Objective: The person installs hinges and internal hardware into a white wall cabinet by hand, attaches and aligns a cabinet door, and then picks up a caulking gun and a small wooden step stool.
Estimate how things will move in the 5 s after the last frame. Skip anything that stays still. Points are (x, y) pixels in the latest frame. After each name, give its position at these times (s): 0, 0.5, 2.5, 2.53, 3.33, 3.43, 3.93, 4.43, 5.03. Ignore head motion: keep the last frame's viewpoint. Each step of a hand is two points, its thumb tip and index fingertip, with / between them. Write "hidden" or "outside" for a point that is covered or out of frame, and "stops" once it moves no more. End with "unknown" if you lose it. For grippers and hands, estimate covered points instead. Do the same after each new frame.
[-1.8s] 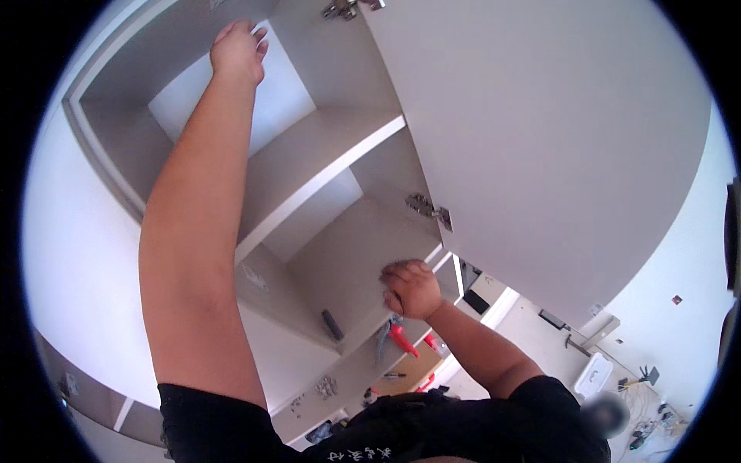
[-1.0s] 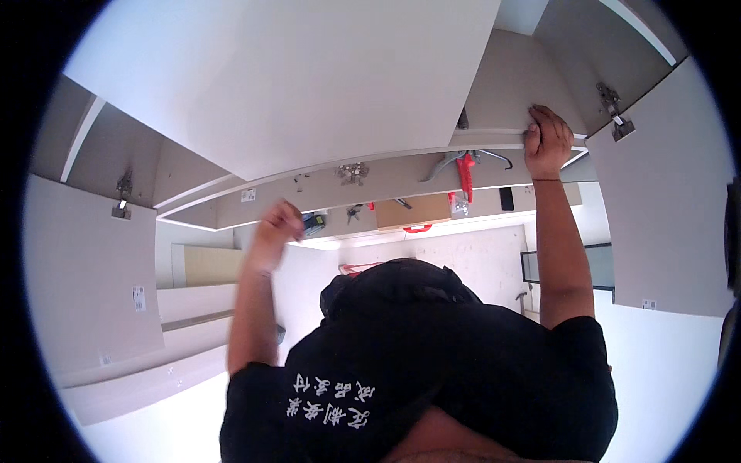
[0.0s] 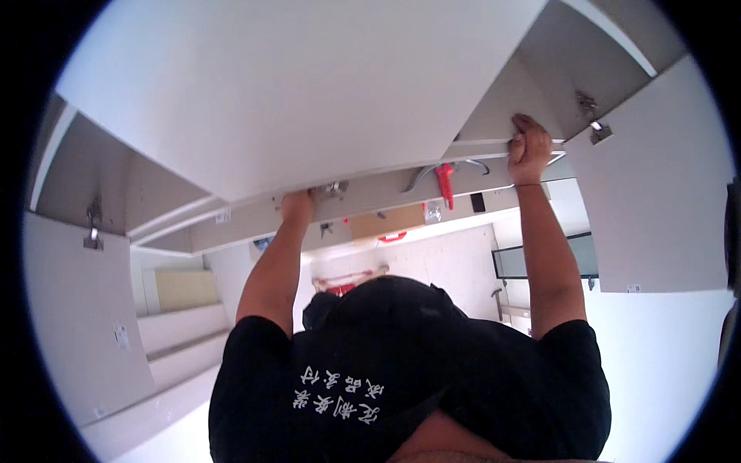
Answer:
right hand: (516, 136)/(514, 121) (510, 135)/(512, 120) (495, 143)/(503, 127) stops

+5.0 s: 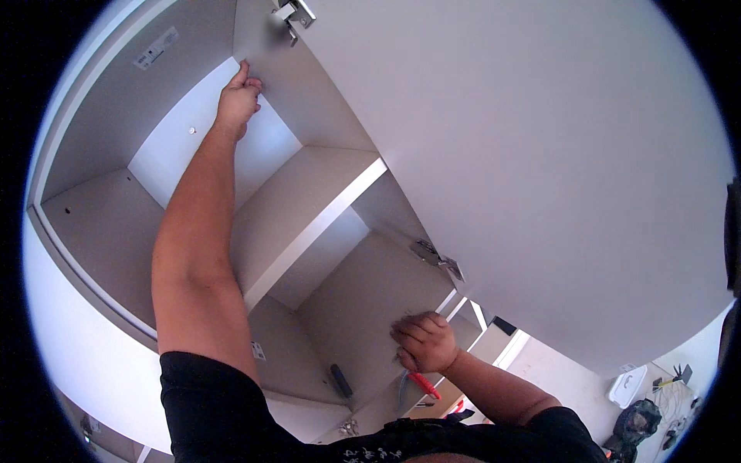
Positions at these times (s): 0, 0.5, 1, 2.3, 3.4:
left hand: (258, 86)/(248, 64) (257, 83)/(244, 70) (266, 81)/(251, 64) (350, 461)/(326, 459) (220, 460)/(219, 454)
right hand: (402, 350)/(396, 334) (403, 348)/(396, 333) (403, 348)/(397, 332) (412, 332)/(406, 317) (367, 434)/(363, 424)

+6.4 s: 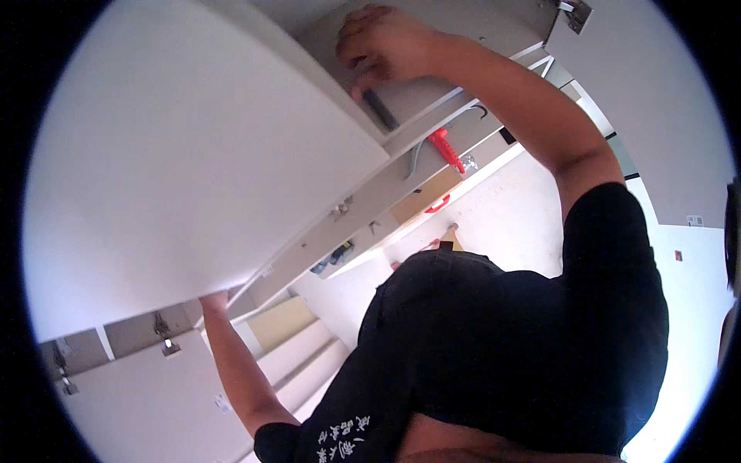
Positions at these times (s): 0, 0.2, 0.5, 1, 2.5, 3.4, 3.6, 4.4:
right hand: (357, 86)/(359, 58) (440, 95)/(455, 102) (387, 227)/(389, 222) (349, 196)/(343, 178) (303, 33)/(310, 29) (289, 46)/(292, 45) (285, 56)/(292, 54) (288, 50)/(290, 49)

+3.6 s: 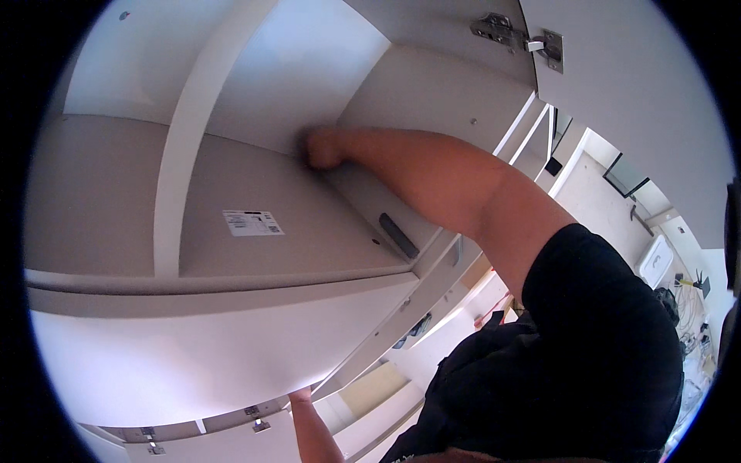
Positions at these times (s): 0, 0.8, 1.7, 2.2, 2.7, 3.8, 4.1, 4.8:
right hand: (315, 164)/(322, 158) (315, 163)/(317, 160) (331, 168)/(324, 160) (458, 290)/(452, 286) (418, 278)/(415, 273) (487, 251)/(487, 252) (316, 283)/(267, 188) unknown

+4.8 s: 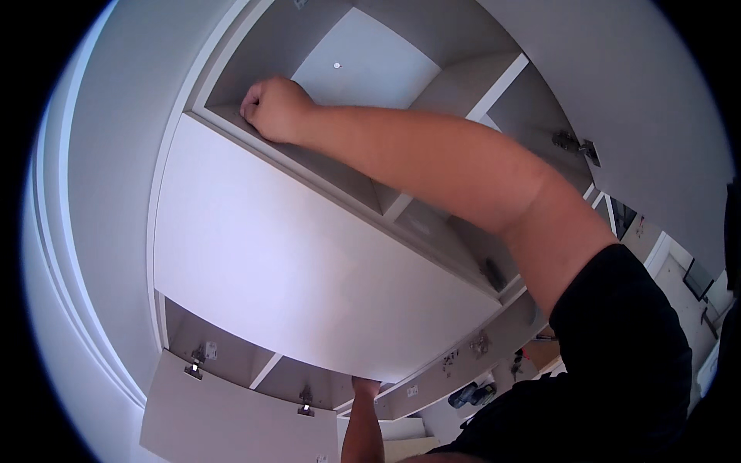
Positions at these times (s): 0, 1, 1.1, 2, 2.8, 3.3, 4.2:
right hand: (246, 111)/(246, 116) (265, 111)/(239, 113) (268, 112)/(239, 117) (549, 383)/(544, 380) (497, 346)/(496, 341) (507, 348)/(508, 342) (295, 119)/(301, 118)

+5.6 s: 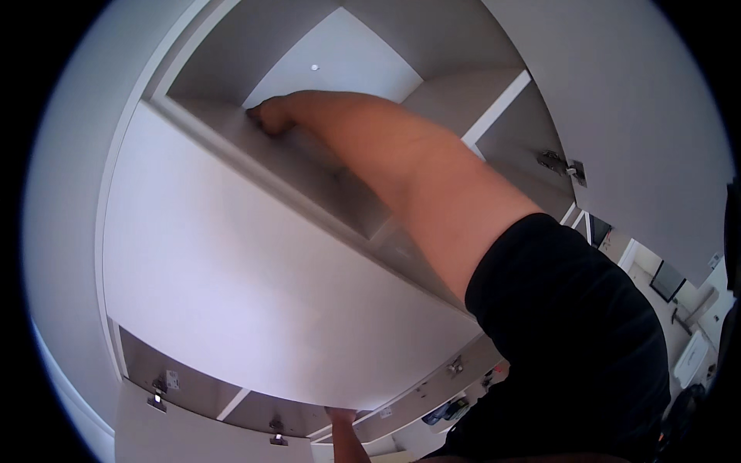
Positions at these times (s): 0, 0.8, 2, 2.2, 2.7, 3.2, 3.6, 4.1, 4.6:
white cabinet door: (255, 278) (255, 278) (255, 278) (291, 264) (310, 345) (503, 383) (535, 332) (558, 292) (531, 391)
left hand: (354, 395)/(342, 383) (352, 392)/(345, 389) (362, 394)/(354, 388) (372, 395)/(365, 388) (374, 403)/(357, 383) (376, 405)/(356, 384) (376, 406)/(357, 385) (372, 406)/(353, 385) (372, 391)/(364, 369)
right hand: (268, 131)/(247, 123) (285, 157)/(284, 146) (328, 436)/(324, 434) (337, 408)/(334, 404) outside outside (543, 449)/(540, 451) (555, 430)/(554, 430) (493, 421)/(494, 415)

